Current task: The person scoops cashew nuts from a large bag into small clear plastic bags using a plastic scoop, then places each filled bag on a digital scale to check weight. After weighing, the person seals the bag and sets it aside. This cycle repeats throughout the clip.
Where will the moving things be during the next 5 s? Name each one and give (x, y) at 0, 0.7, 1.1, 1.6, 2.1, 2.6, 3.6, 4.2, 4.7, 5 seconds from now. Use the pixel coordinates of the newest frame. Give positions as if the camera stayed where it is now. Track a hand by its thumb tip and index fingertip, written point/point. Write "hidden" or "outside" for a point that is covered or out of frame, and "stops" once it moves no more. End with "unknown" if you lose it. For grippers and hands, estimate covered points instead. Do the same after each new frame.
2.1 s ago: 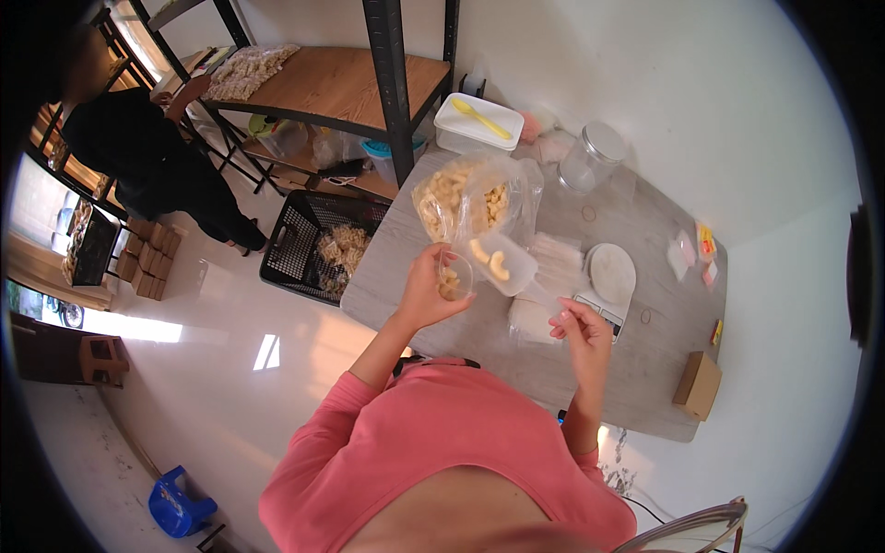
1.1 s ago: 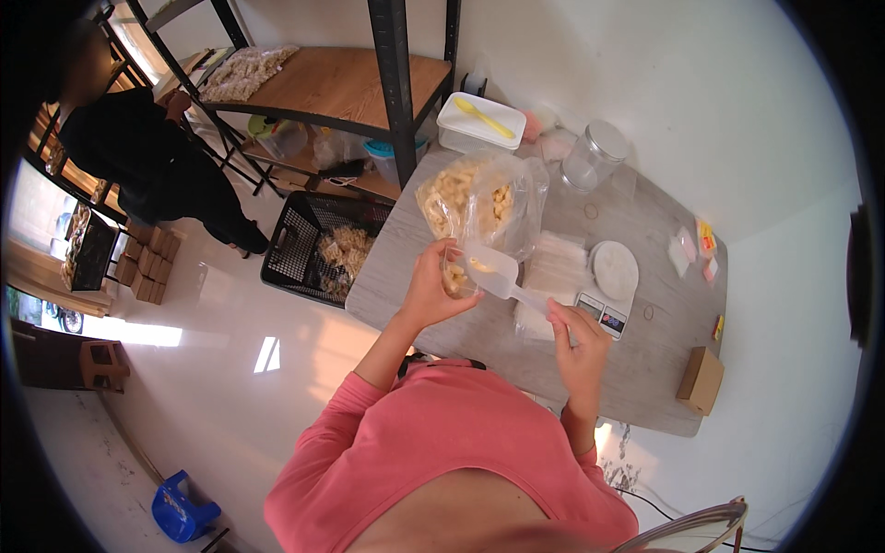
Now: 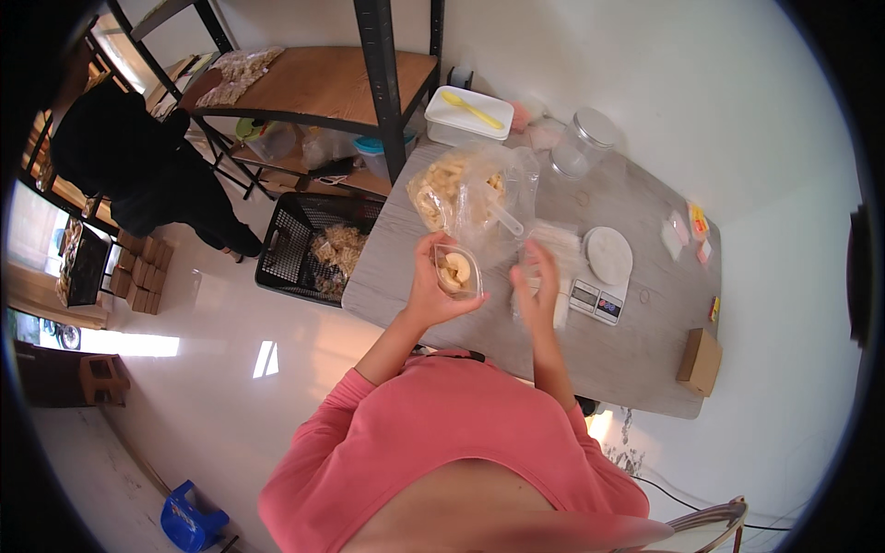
small clear zip bag of cashews: (456, 272) (486, 291) (483, 290) (483, 289) (494, 282) (504, 318) (608, 254) (608, 254) (619, 250) (602, 286)
left hand: (484, 297)/(441, 233) (495, 319)/(484, 279) (497, 316)/(490, 270) (495, 314)/(494, 266) (506, 285)/(505, 253) (521, 302)/(522, 286) (537, 474)/(561, 441) (531, 550)/(533, 519) (505, 316)/(509, 306) (530, 308)/(530, 272)
right hand: (510, 270)/(524, 244) (510, 281)/(510, 259) (503, 268)/(507, 251) (516, 283)/(524, 258) (522, 260)/(534, 239) (535, 305)/(541, 279) (637, 286)/(643, 289) (635, 292)/(639, 295) (638, 270)/(647, 268) (638, 275)/(644, 263)

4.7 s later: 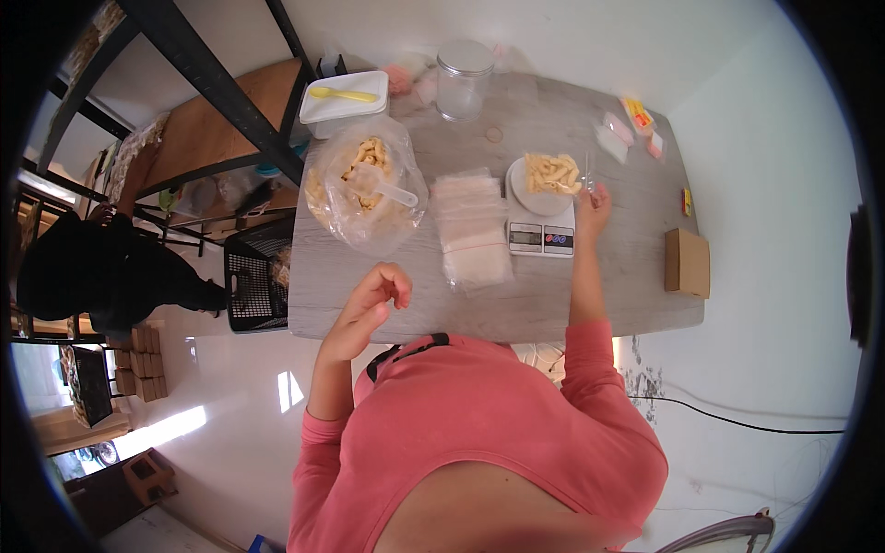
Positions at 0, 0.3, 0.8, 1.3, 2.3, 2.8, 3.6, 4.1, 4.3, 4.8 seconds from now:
small clear zip bag of cashews: (555, 174) (531, 224) (422, 294) (407, 276) (391, 276) (362, 288) (423, 273) (543, 201) (557, 178) (548, 182)
left hand: (388, 313)/(402, 295) (437, 284)/(425, 245) (427, 292)/(426, 267) (414, 300)/(376, 237) (417, 291)/(381, 244) (393, 299)/(327, 248) (437, 302)/(416, 252) (433, 295)/(414, 239) (420, 295)/(404, 252) (421, 298)/(408, 260)
right hand: (581, 189)/(592, 183) (566, 200)/(569, 184) (451, 250)/(444, 239) (434, 264)/(429, 249) (408, 286)/(408, 274) (402, 199)/(402, 189) (441, 262)/(441, 229) (579, 196)/(588, 181) (585, 185)/(595, 181) (587, 191)/(594, 194)

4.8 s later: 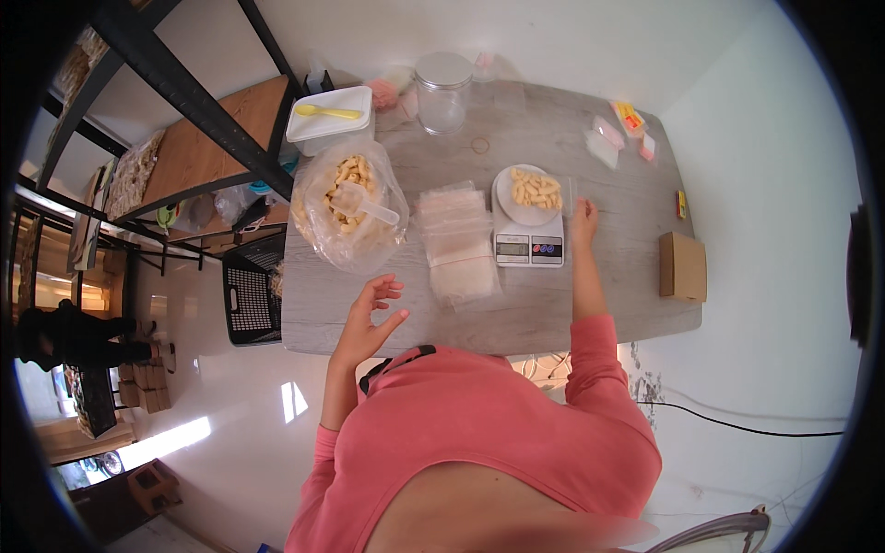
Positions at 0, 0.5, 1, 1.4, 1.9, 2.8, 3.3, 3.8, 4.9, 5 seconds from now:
small clear zip bag of cashews: (538, 191) (538, 191) (538, 191) (553, 201) (400, 293) (364, 306) (371, 308) (370, 303) (355, 311) (353, 312)
left hand: (406, 314)/(393, 277) (404, 311)/(391, 276) (401, 314)/(389, 278) (398, 309)/(388, 272) (346, 281)/(343, 272) (307, 298)/(305, 296) (322, 296)/(322, 293) (327, 296)/(325, 292) (319, 295)/(315, 292) (316, 294)/(311, 291)
right hand: (578, 199)/(585, 201) (588, 210)/(589, 212) (579, 209)/(581, 214) (573, 190)/(572, 189) (412, 263)/(412, 259) (373, 273)/(372, 270) (372, 281)/(372, 274) (366, 278)/(368, 271) (338, 284)/(341, 279) (334, 283)/(339, 278)

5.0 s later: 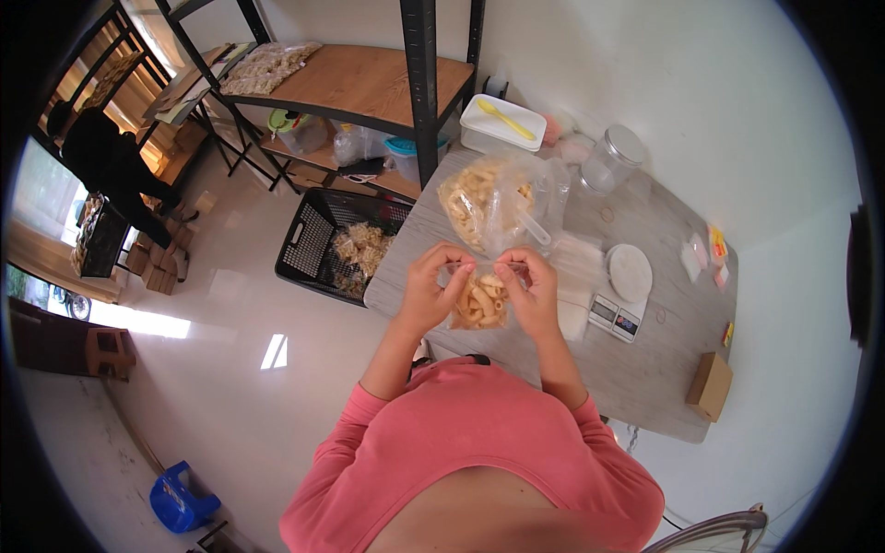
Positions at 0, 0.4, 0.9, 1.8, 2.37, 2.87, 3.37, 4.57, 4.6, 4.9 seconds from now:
small clear zip bag of cashews: (480, 299) (470, 295) (466, 294) (451, 270) (410, 291) (356, 285) (376, 229) hidden hidden hidden
small empty clear zip bag: hidden hidden hidden hidden hidden hidden hidden (565, 285) (565, 285) (559, 302)
left hand: (470, 266)/(467, 261) (466, 268)/(458, 251) (465, 270)/(447, 242) (421, 273)/(401, 243) (411, 316)/(407, 289) (350, 294)/(352, 287) (346, 245)/(343, 263) (527, 327)/(529, 302) (532, 325)/(535, 298) (543, 323)/(537, 279)
right hand: (496, 265)/(498, 263) (487, 266)/(490, 263) (475, 271)/(491, 241) (476, 272)/(481, 240) (431, 268)/(445, 232) (419, 303)/(437, 258) (472, 311)/(488, 278) (581, 295)/(601, 286) (582, 295)/(601, 287) (584, 297)/(590, 294)

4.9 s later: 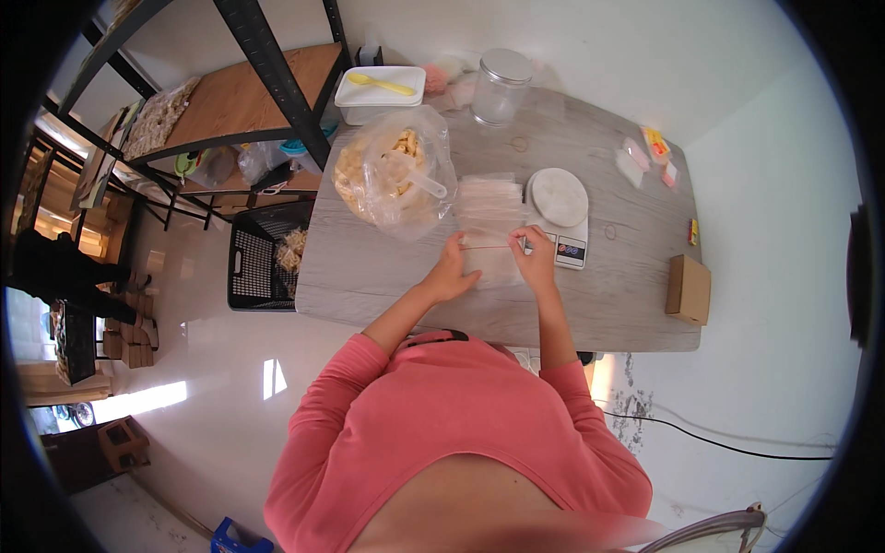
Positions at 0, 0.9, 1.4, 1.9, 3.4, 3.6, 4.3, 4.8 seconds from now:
small empty clear zip bag: (491, 249) (483, 264) (412, 270) (395, 258) (400, 275) (403, 279) (387, 270) (395, 270)
left hand: (479, 275)/(460, 233) (453, 247)/(463, 224) (404, 252)/(386, 209) (390, 246)/(364, 190) (375, 276)/(404, 213) (370, 271)/(402, 211) (355, 273)/(368, 199) (368, 253)/(377, 219)
right hand: (514, 237)/(520, 232) (512, 228)/(533, 192) (428, 247)/(432, 216) (407, 245)/(404, 227) (407, 221)/(405, 187) (414, 216)/(409, 179) (433, 258)/(432, 255) (443, 259)/(442, 258)

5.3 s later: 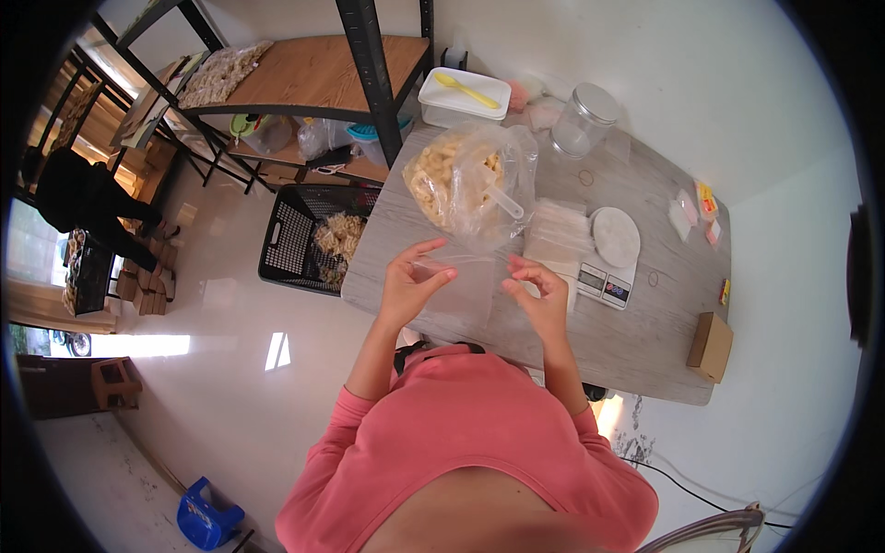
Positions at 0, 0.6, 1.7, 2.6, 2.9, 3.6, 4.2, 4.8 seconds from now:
small empty clear zip bag: (459, 288) (467, 282) (476, 285) (459, 271) (437, 263) (413, 258) (416, 254) (419, 251)
left hand: (451, 274)/(443, 238) (462, 272)/(468, 234) (494, 301)/(486, 237) (473, 295)/(456, 234) (454, 282)/(431, 223) (430, 272)/(406, 223) unknown
right hand: (508, 280)/(511, 278) (513, 285)/(518, 282) (507, 288)/(509, 283) (522, 269)/(520, 261) (523, 270)/(516, 265) (520, 269)/(514, 259) (521, 262)/(515, 254) (522, 261)/(516, 250)

